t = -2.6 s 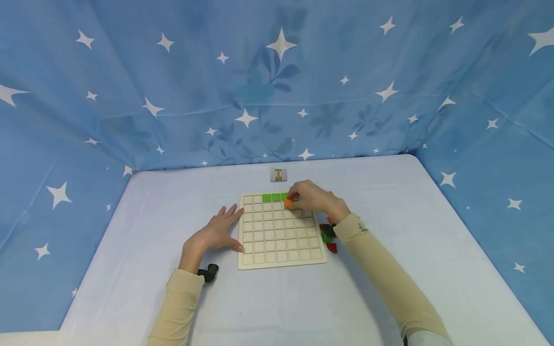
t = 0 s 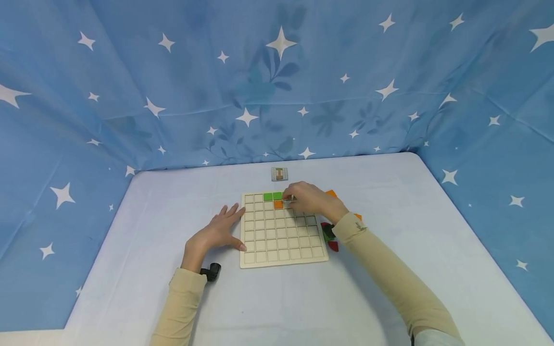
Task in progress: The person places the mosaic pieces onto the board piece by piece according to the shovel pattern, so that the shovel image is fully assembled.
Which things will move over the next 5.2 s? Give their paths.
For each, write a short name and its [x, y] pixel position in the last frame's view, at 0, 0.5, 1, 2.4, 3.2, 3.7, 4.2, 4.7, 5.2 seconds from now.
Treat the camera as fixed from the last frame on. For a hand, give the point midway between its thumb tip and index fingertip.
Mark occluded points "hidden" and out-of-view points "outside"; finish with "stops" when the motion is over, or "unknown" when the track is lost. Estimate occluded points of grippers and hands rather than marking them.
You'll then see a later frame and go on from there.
orange square tile: [332, 193] [332, 193] [332, 193] [331, 195] [324, 195] [313, 198] [303, 202] [294, 205] [287, 208]
right hand: [289, 205] [311, 201] [328, 197] [335, 197] [329, 196] [315, 200] [306, 203] [298, 207] [289, 209]

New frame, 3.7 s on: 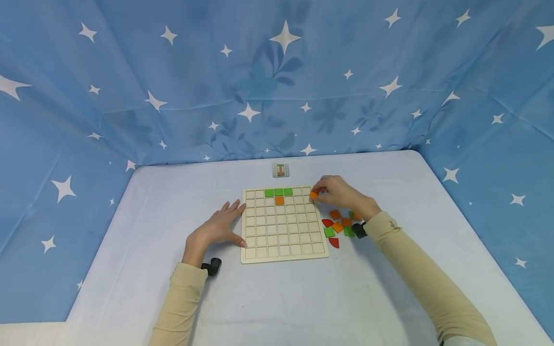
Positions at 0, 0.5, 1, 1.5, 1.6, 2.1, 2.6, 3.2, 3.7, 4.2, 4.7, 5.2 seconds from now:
orange square tile: [314, 195] [305, 199] [295, 202] [288, 204] [287, 204] [282, 206] stops
right hand: [317, 197] [307, 200] [299, 203] [291, 206] [289, 206] [285, 208] [283, 209] [282, 210] [284, 210] [293, 210] [305, 209] [317, 208]

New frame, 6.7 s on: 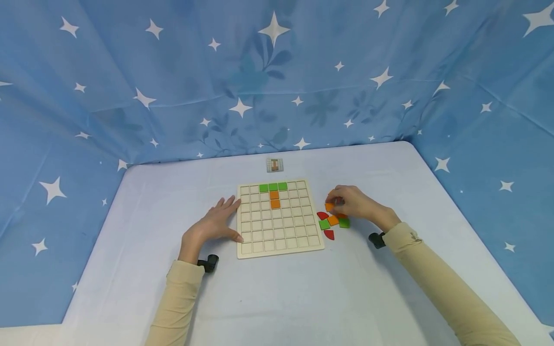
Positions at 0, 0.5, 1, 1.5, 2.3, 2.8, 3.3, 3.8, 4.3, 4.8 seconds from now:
orange square tile: [330, 207] [329, 205] [328, 204] [318, 202] [302, 204] [293, 206] [283, 209] [278, 210] stops
right hand: [333, 209] [331, 208] [331, 208] [321, 206] [303, 208] [295, 210] [286, 211] [280, 213] stops

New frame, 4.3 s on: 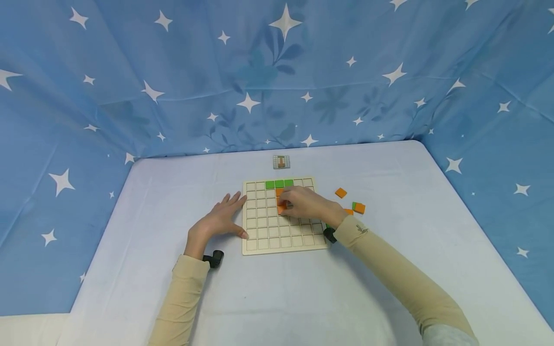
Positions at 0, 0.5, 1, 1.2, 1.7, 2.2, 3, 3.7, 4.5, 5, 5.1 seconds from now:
right hand: [284, 212] [285, 213] [291, 208] [297, 203] [307, 198] [321, 193] [342, 188] [345, 192] [345, 195] [338, 193] [336, 194]

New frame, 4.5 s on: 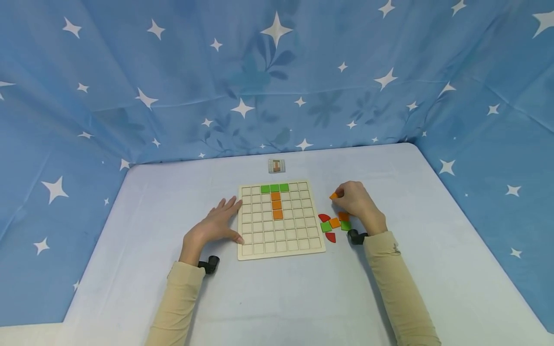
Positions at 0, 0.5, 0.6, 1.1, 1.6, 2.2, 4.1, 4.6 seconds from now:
orange square tile: [334, 196] [328, 195] [326, 194] [317, 193] [309, 196] [293, 207] [278, 224] [279, 224]
right hand: [339, 198] [333, 196] [330, 197] [321, 195] [312, 200] [297, 212] [282, 226] [282, 227]

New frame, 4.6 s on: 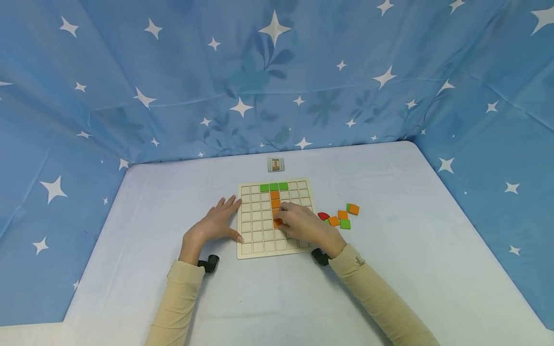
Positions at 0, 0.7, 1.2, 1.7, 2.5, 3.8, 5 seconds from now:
right hand: [281, 226] [289, 218] [302, 207] [308, 203] [319, 199] [350, 201] [354, 204]

